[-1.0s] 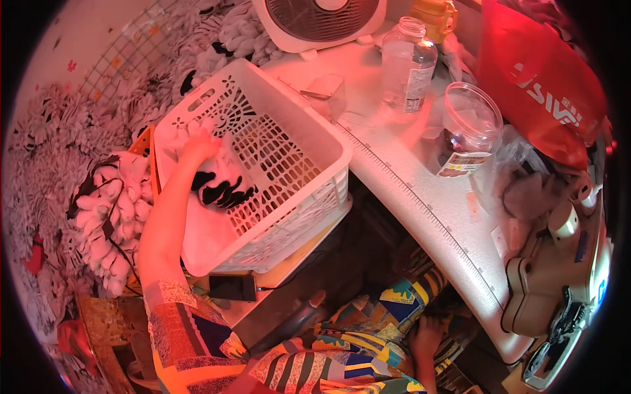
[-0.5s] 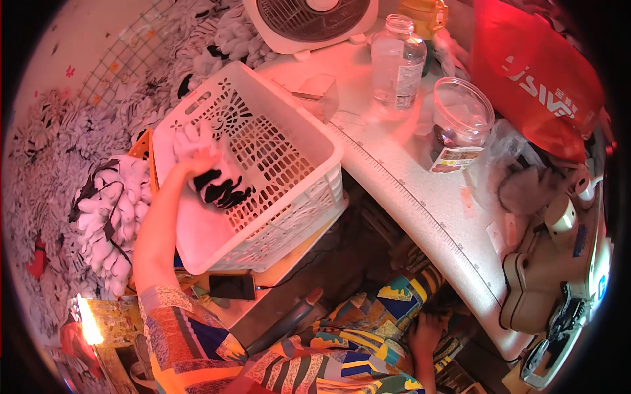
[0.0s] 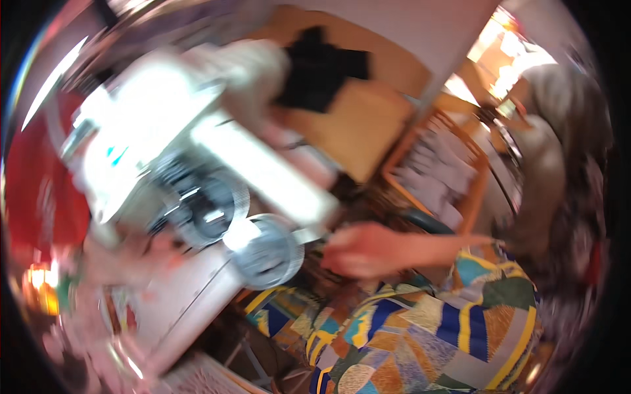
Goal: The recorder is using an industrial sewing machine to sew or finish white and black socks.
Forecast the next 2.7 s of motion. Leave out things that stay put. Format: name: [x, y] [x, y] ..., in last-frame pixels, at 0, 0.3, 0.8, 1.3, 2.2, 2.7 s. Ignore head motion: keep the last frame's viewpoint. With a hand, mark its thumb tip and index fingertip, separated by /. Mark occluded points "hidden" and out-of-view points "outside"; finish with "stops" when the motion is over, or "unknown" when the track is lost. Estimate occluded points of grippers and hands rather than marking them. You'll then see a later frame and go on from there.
white glove with dark lining: hidden [446, 175] [447, 166] [348, 280] [324, 299] [351, 306]
black fabric cuff: hidden hidden hidden hidden [338, 182] [333, 271]
left hand: outside outside/[234, 389] [315, 346]/[322, 323] [368, 331]/[381, 320] [326, 281]/[317, 261] [317, 277]/[330, 260]
right hand: [342, 268]/[329, 260] [449, 159]/[455, 150] [448, 161]/[442, 157] [364, 275]/[358, 278] [351, 177]/[347, 160] [348, 266]/[341, 255]

